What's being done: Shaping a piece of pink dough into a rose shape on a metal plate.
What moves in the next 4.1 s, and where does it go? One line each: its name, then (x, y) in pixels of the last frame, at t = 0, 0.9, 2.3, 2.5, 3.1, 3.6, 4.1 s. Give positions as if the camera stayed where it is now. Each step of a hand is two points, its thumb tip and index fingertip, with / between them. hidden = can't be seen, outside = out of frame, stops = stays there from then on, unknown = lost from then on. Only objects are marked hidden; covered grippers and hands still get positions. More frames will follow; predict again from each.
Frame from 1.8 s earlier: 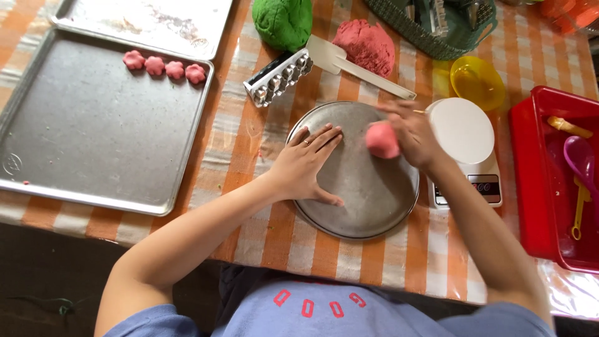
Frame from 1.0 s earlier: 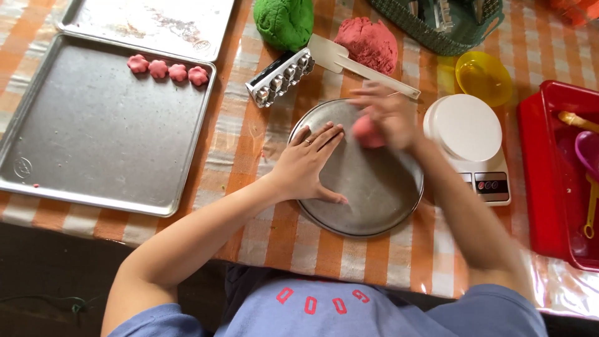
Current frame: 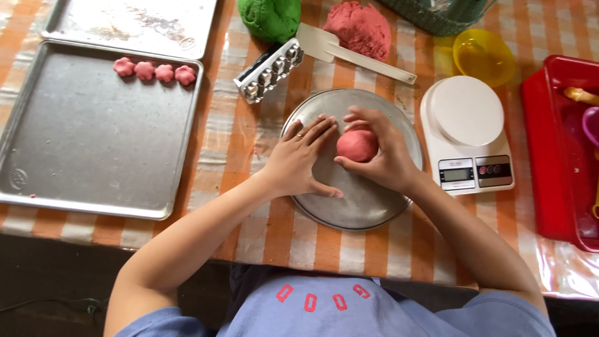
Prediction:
small smooth pink dough ball: (357, 146) hidden hidden (337, 171) (318, 162) (316, 166) (313, 170)
left hand: (339, 201)/(335, 128) (430, 138)/(405, 85) (336, 197)/(350, 160) (385, 215)/(396, 158) (322, 173)/(318, 124) (415, 189)/(416, 126) (311, 187)/(323, 161)
right hand: (336, 162)/(350, 107) (397, 114)/(392, 118) (359, 134)/(348, 131) (366, 134)/(347, 123) (361, 136)/(351, 132) (365, 135)/(359, 118) (362, 137)/(350, 129)

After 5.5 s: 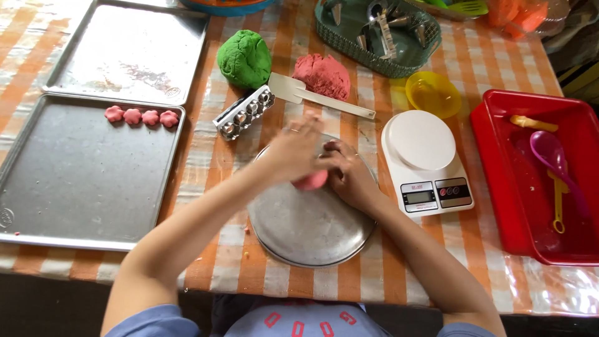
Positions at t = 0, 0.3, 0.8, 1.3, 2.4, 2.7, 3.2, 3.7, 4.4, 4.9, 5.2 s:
small smooth pink dough ball: (310, 175) (287, 198) (299, 201) (312, 204) (321, 182) (323, 177) (317, 180) (309, 183) (327, 186) (316, 190) (313, 187)
left hand: (338, 169)/(324, 123) (286, 212)/(306, 175) (368, 179)/(359, 138) (314, 211)/(331, 178) (358, 205)/(374, 173) (341, 148)/(340, 120) (338, 197)/(341, 167) (317, 171)/(322, 162) (344, 193)/(344, 188) (320, 213)/(326, 172) (321, 210)/(321, 172)
right hand: (327, 167)/(317, 160) (325, 167)/(320, 159) (331, 166)/(327, 155) (334, 162)/(328, 152) (337, 159)/(329, 150) (340, 157)/(332, 148) (339, 160)/(331, 153) (337, 161)/(330, 153) (336, 161)/(329, 154) (336, 160)/(329, 158) (330, 181)/(332, 169)

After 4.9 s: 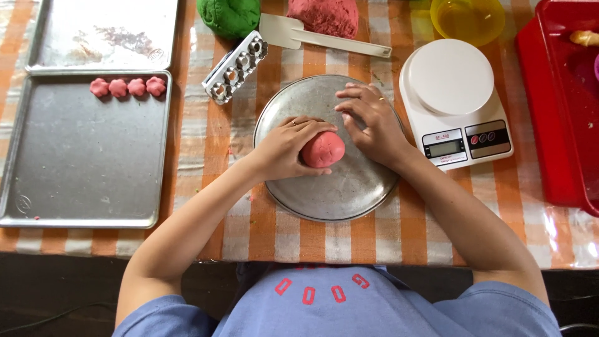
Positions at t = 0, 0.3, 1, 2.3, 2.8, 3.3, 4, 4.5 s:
left hand: (329, 175)/(333, 128) (330, 171)/(328, 129) (328, 169)/(326, 127) (334, 168)/(325, 117) (332, 171)/(325, 120) (326, 165)/(320, 119) (335, 175)/(326, 103) (326, 166)/(320, 103)
right hand: (344, 112)/(337, 110) (338, 138)/(338, 123) (344, 138)/(332, 122) (318, 159)/(320, 131) (316, 139)/(318, 140) (319, 145)/(319, 137) (315, 150)/(317, 145) (306, 152)/(309, 146)

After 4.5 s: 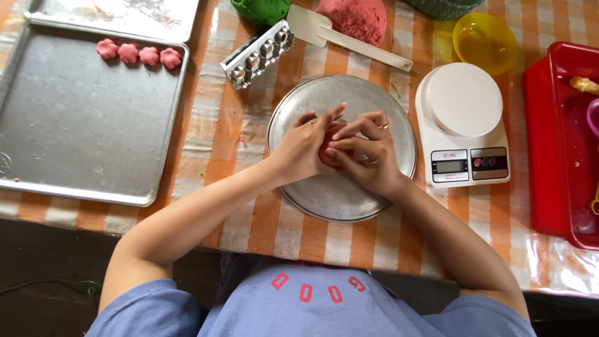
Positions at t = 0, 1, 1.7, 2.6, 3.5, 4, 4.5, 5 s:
left hand: (339, 168)/(345, 105) (338, 167)/(338, 92) (341, 174)/(343, 98) (349, 163)/(351, 112) (347, 171)/(354, 106) (341, 119)/(356, 125) (339, 122)/(349, 113) (340, 126)/(348, 116)
right hand: (327, 151)/(330, 146) (325, 148)/(333, 145) (321, 150)/(337, 143) (338, 153)/(342, 120) (378, 115)/(349, 120) (378, 113)/(360, 108) (345, 145)/(340, 140) (369, 143)/(371, 145)

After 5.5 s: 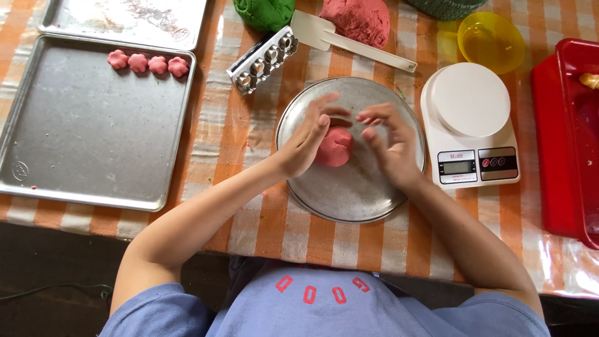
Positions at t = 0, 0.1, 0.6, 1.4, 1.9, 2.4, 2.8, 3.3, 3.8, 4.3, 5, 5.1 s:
small smooth pink dough ball: (333, 147) (335, 149) (336, 152) (343, 148) (341, 148) (340, 148) (336, 149) (339, 147) (340, 147) (337, 126) (330, 141) (331, 140)
left hand: (326, 116)/(342, 95) (327, 125)/(330, 89) (331, 125)/(340, 95) (355, 185)/(356, 112) (335, 139)/(333, 128) (330, 129)/(313, 150) (330, 134)/(316, 151) (342, 158)/(322, 129) (342, 172)/(341, 129) (328, 128)/(340, 102) (346, 163)/(352, 125) (346, 163)/(352, 124)
right hand: (365, 130)/(361, 116) (334, 152)/(343, 132) (341, 140)/(336, 131) (395, 110)/(387, 100) (389, 110)/(386, 99) (381, 113)/(384, 100) (339, 136)/(343, 130) (353, 126)/(344, 131) (353, 149)/(347, 131) (395, 95)/(387, 128) (337, 150)/(339, 133) (339, 148)/(340, 136)

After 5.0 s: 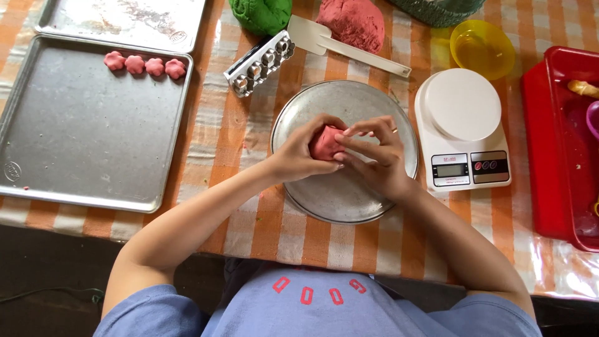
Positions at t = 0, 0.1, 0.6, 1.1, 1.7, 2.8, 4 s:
left hand: (343, 166)/(349, 128) (343, 166)/(350, 128) (343, 173)/(358, 129) (346, 155)/(349, 154) (373, 137)/(370, 123) (357, 167)/(369, 150) (394, 128)/(382, 93)
right hand: (334, 153)/(336, 136) (337, 151)/(337, 139) (348, 167)/(334, 165) (377, 125)/(374, 119) (395, 110)/(399, 99) (392, 110)/(396, 100) (398, 107)/(391, 102)

